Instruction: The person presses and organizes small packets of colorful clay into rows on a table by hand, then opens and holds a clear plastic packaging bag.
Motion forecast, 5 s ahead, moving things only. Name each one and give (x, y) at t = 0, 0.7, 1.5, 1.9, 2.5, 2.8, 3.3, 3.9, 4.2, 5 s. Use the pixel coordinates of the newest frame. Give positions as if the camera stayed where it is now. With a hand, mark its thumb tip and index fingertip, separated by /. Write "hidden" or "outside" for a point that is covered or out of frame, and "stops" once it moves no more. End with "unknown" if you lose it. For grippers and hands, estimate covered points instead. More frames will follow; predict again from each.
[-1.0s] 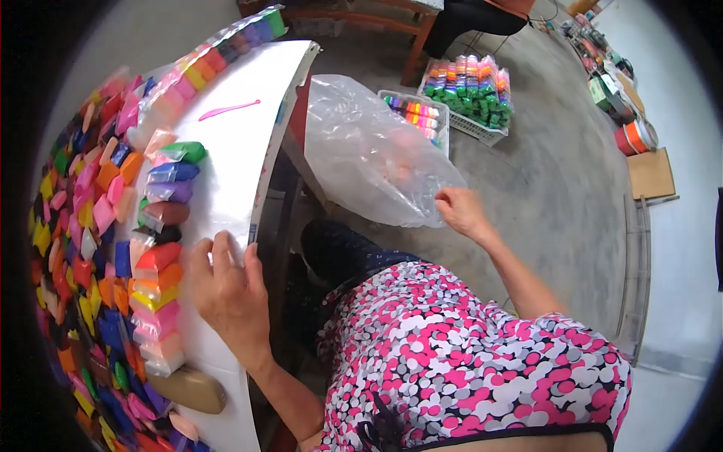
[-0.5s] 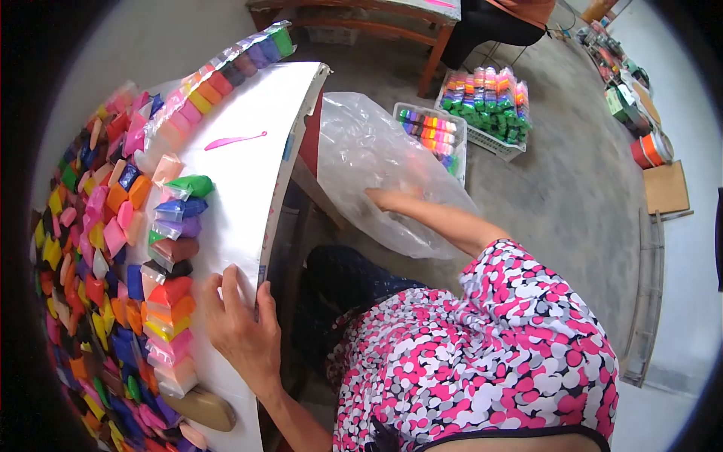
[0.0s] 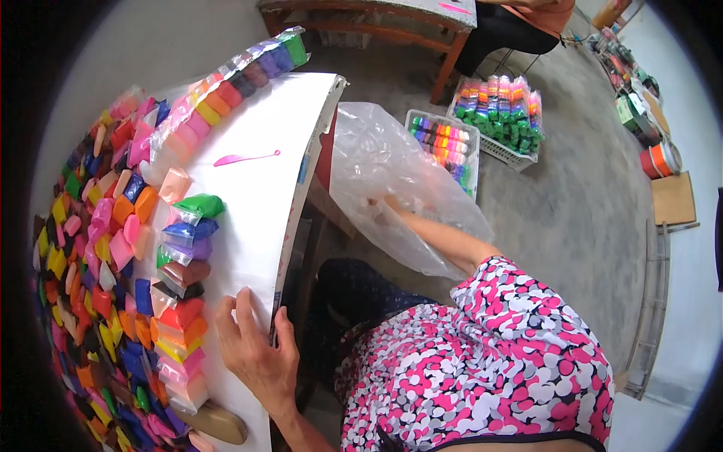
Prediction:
clear plastic packaging bag: hidden (435, 89) (468, 100) (479, 121) (484, 146) (468, 159) (456, 146) (478, 158) (454, 172) (485, 176)
large translucent white plastic sack: (401, 190) (415, 218) stops
left hand: (272, 314)/(244, 291) (267, 315)/(240, 297) (396, 280)/(407, 239) (382, 257)/(402, 229) (396, 234)/(395, 228) (381, 227)/(381, 224) (371, 225)/(370, 224) (384, 228)/(381, 228) (382, 228)/(377, 231) (372, 235)/(368, 237)
right hand: (362, 198)/(367, 193) (506, 163)/(491, 173) (524, 167)/(505, 163) (522, 169)/(504, 164) (518, 171)/(503, 196) (512, 165)/(503, 174) (532, 157)/(510, 189) (513, 177)/(484, 181) (458, 201)/(430, 190) (550, 195)/(534, 206)

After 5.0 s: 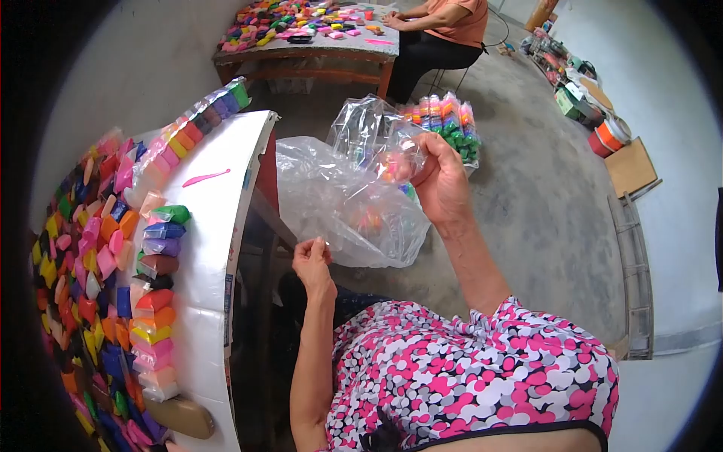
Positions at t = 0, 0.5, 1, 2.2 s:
clear plastic packaging bag: (376, 138) (419, 99) (427, 118) (374, 169)
left hand: (319, 237)/(316, 240) (332, 223)/(340, 205) (320, 217)/(328, 198) (328, 217)/(339, 216)
right hand: (434, 136)/(425, 149) (390, 166)/(391, 167) (350, 211)/(363, 195) (368, 216)/(363, 190)

